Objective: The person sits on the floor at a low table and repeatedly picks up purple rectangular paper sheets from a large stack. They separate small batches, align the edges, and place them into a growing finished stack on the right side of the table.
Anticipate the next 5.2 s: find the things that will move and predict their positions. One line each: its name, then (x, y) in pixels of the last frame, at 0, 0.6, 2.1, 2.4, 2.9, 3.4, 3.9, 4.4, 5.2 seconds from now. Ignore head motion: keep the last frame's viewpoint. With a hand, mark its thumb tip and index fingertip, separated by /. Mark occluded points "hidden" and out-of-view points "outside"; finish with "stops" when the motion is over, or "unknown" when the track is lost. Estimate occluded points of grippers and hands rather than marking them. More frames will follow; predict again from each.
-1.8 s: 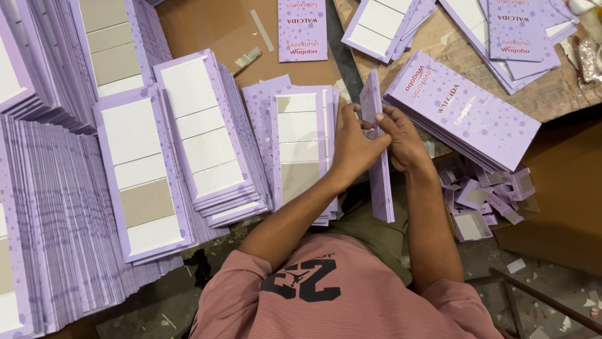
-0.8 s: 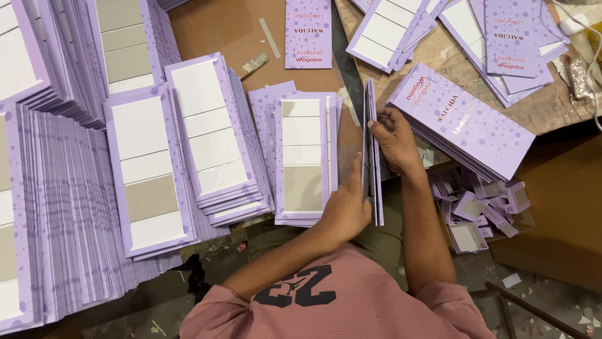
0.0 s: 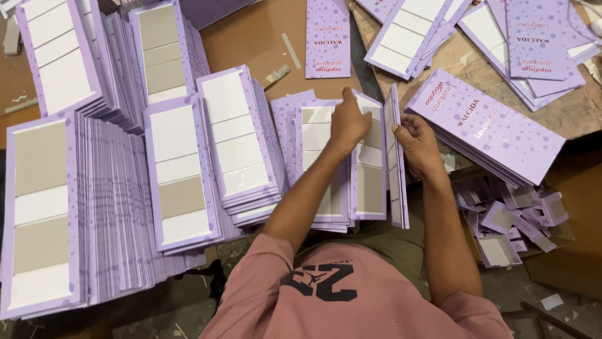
thin batch of purple sheets: (398, 157) (396, 152) (396, 155) (395, 154) (402, 201) (399, 153) stops
purple sheet with two grey panels: (369, 157) (329, 155) (313, 154) (313, 154) (313, 154) hidden hidden hidden hidden
purple sheet with white panels: hidden hidden (342, 158) (320, 161) (397, 142) (335, 153) (328, 152) stops
left hand: (370, 112)/(349, 88) (314, 152)/(294, 124) (360, 181)/(343, 138) (340, 156)/(332, 147) (358, 152)/(362, 140) (313, 156)/(316, 150) (372, 154)/(368, 141) (404, 149)/(388, 127) (403, 179)/(380, 144)

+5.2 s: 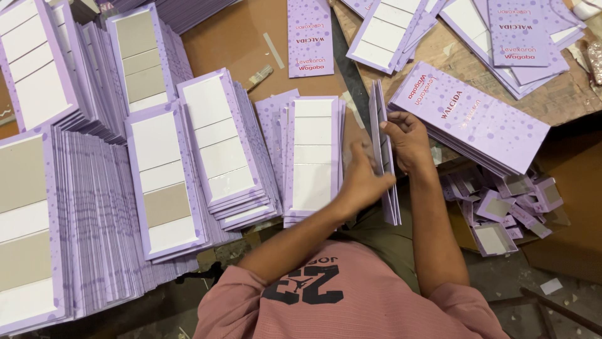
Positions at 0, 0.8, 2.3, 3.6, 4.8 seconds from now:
thin batch of purple sheets: (386, 153) (387, 153) (383, 148) (405, 154) (359, 160)
purple sheet with white and grey panels: (378, 151) (317, 142) (306, 157) (306, 157) hidden
purple dotted sheet: hidden hidden hidden (355, 153) (317, 148)
left hand: (390, 177)/(365, 143) (314, 178)/(305, 159) (391, 157)/(370, 134) (355, 146)/(351, 120) (343, 161)/(305, 135)
right hand: (383, 125)/(389, 116) (388, 123)/(390, 116) (384, 130)/(387, 120) (413, 151)/(409, 134) (376, 130)/(372, 120)

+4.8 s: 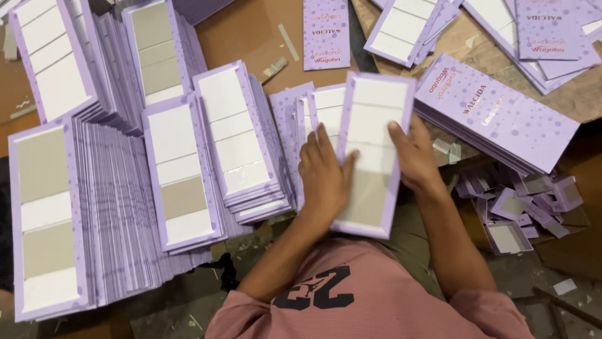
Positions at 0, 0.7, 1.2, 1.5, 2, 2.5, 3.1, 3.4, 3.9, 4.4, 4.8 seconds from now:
stack of purple sheets: (327, 155) (337, 153) (341, 145) (379, 122) (368, 145) (389, 137) (398, 121) (410, 121) (424, 128) (415, 116) (309, 132)
thin batch of purple sheets: (373, 155) (342, 146) hidden hidden hidden hidden hidden hidden hidden hidden hidden
left hand: (357, 156)/(320, 128) (329, 135)/(299, 142) (337, 125)/(316, 136) (366, 155)/(329, 118) (354, 158)/(330, 136) (376, 158)/(358, 132) (402, 151)/(360, 102) (408, 140)/(391, 106) (409, 151)/(386, 118) (398, 152)/(376, 129) (323, 193)/(291, 160)
right hand: (391, 125)/(387, 114) (347, 149)/(352, 135) (352, 137)/(353, 135) (391, 152)/(396, 126) (358, 159)/(363, 134) (376, 157)/(379, 142) (435, 88)/(426, 82) (423, 97)/(434, 84) (442, 135)/(444, 115) (422, 138)/(425, 116) (362, 127)/(343, 114)

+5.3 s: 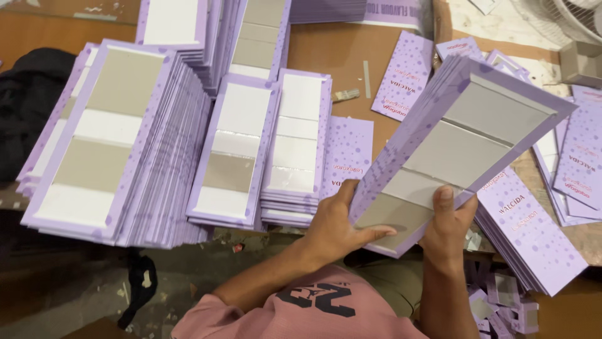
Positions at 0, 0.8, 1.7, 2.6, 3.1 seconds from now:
stack of purple sheets: (451, 158) (394, 92) (511, 219) (509, 230) (444, 163)
left hand: (393, 232)/(366, 185) (344, 185)/(322, 151) (429, 220)/(433, 198) (433, 223)/(451, 206) (391, 201)/(379, 193)
right hand: (446, 190)/(450, 167) (411, 120)/(405, 104) (533, 243)/(559, 225) (525, 235)/(520, 212) (468, 177)/(468, 157)

